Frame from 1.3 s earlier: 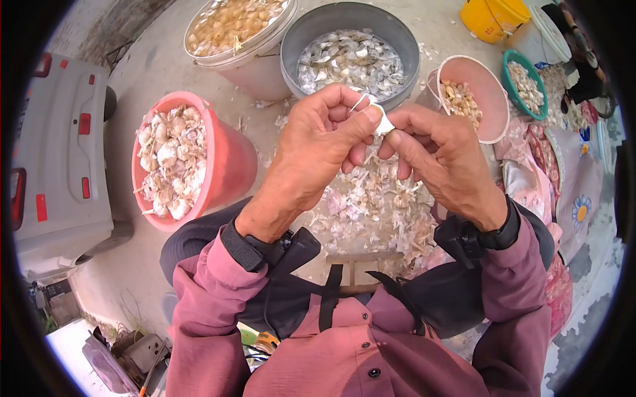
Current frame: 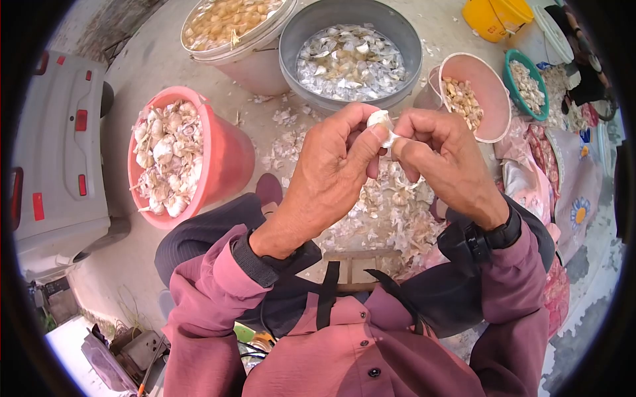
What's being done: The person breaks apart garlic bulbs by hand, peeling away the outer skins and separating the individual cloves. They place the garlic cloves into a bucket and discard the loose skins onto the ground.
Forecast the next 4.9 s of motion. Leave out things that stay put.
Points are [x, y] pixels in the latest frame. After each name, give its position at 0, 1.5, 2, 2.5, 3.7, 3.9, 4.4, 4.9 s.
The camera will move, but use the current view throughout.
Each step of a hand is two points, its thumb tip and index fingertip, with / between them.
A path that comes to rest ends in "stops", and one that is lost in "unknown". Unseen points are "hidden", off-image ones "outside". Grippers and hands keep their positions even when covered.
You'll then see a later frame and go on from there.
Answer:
left hand: [389, 130]/[391, 128] [450, 277]/[433, 218] [444, 290]/[463, 265] [392, 317]/[416, 313] [438, 319]/[426, 242] [425, 333]/[450, 284] [430, 328]/[446, 286] [402, 223]/[385, 159]
right hand: [399, 145]/[398, 154] [411, 240]/[403, 228] [416, 246]/[410, 223] [429, 260]/[423, 250] [461, 280]/[460, 268] [443, 227]/[445, 210] [443, 218]/[442, 200] [426, 164]/[401, 171]

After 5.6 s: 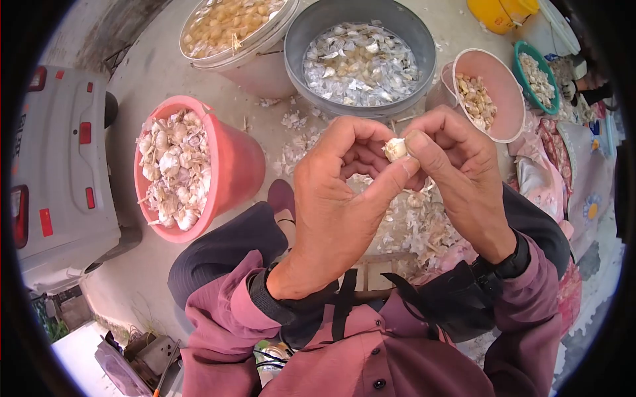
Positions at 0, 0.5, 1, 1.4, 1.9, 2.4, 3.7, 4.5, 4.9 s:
white garlic clove: [396, 150] [397, 155] [399, 159] [411, 159] [403, 152] [407, 150] [407, 148] [408, 156] [406, 155]
left hand: [409, 163]/[393, 137] [391, 163]/[402, 118] [393, 166]/[392, 133] [402, 172]/[404, 140] [405, 160]/[395, 128] [406, 166]/[400, 140] [415, 169]/[397, 128] [390, 146]/[399, 139] [412, 166]/[403, 139]
right hand: [412, 141]/[404, 145] [417, 157]/[414, 146] [421, 157]/[414, 149] [425, 153]/[418, 152] [444, 134]/[418, 143] [432, 141]/[417, 136] [432, 175]/[429, 160] [415, 178]/[422, 152] [415, 161]/[403, 150]

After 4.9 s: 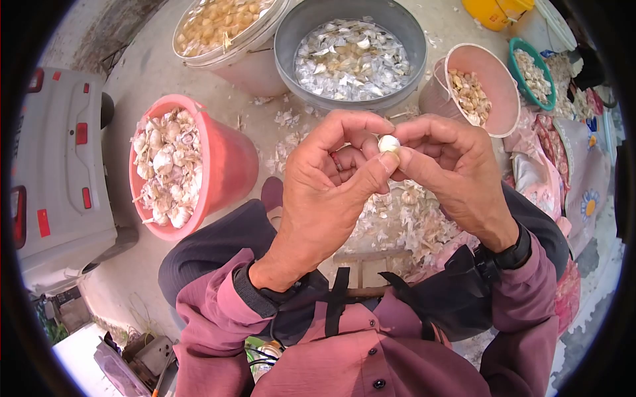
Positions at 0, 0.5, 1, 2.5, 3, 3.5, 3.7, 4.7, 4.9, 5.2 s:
white garlic clove: [389, 145] [387, 155] [389, 156] [388, 147] [392, 149] [391, 150] [388, 148] [394, 174] [399, 170] [415, 59]
left hand: [394, 155]/[385, 129] [396, 163]/[378, 139] [393, 174]/[387, 145] [391, 156]/[386, 128] [388, 158]/[390, 133] [394, 162]/[380, 124] [389, 159]/[382, 126] [393, 192]/[396, 146] [372, 180]/[373, 140] [381, 182]/[381, 148]
right hand: [399, 151]/[387, 141] [400, 147]/[386, 154] [406, 148]/[396, 158] [403, 162]/[400, 157] [409, 159]/[409, 163] [417, 154]/[423, 151] [425, 145]/[429, 144] [396, 174]/[395, 173] [403, 168]/[396, 176] [435, 69]/[440, 24]

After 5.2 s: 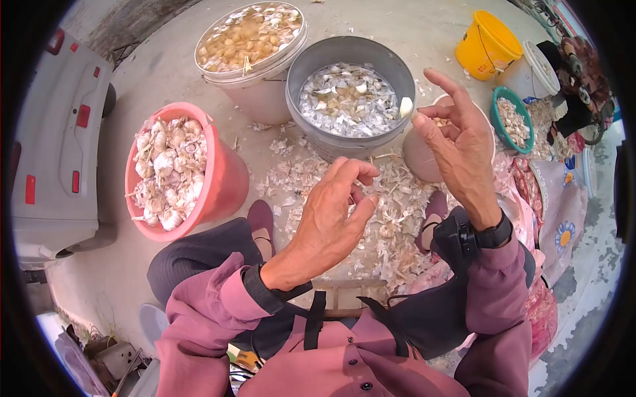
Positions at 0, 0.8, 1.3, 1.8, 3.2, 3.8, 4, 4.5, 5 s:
left hand: [370, 198]/[372, 172] [106, 257]/[100, 223] [185, 276]/[170, 262] [173, 290]/[160, 284] [165, 288]/[161, 281] [170, 288]/[164, 282] [169, 288]/[162, 281] [164, 296]/[158, 291] [160, 305]/[155, 299]
right hand: [419, 115]/[427, 81] [554, 255]/[556, 232] [521, 266]/[525, 244] [523, 318]/[537, 289] [423, 250]/[433, 222] [510, 265]/[518, 243] [518, 274]/[527, 254] [517, 271]/[519, 240] [350, 241]/[350, 213]

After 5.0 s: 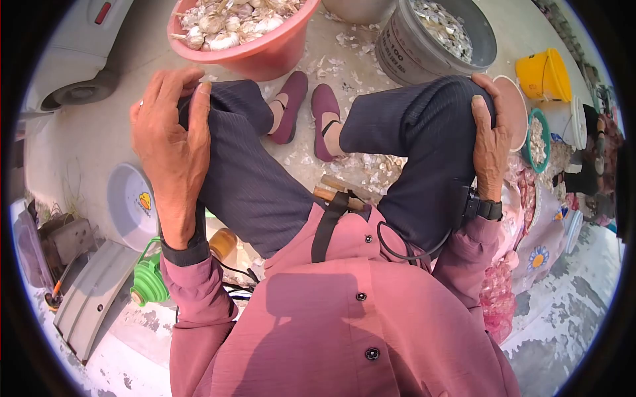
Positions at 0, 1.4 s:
left hand: [204, 88]/[201, 76] [233, 58]/[227, 49]
right hand: [477, 99]/[478, 81] [450, 209]/[463, 206]

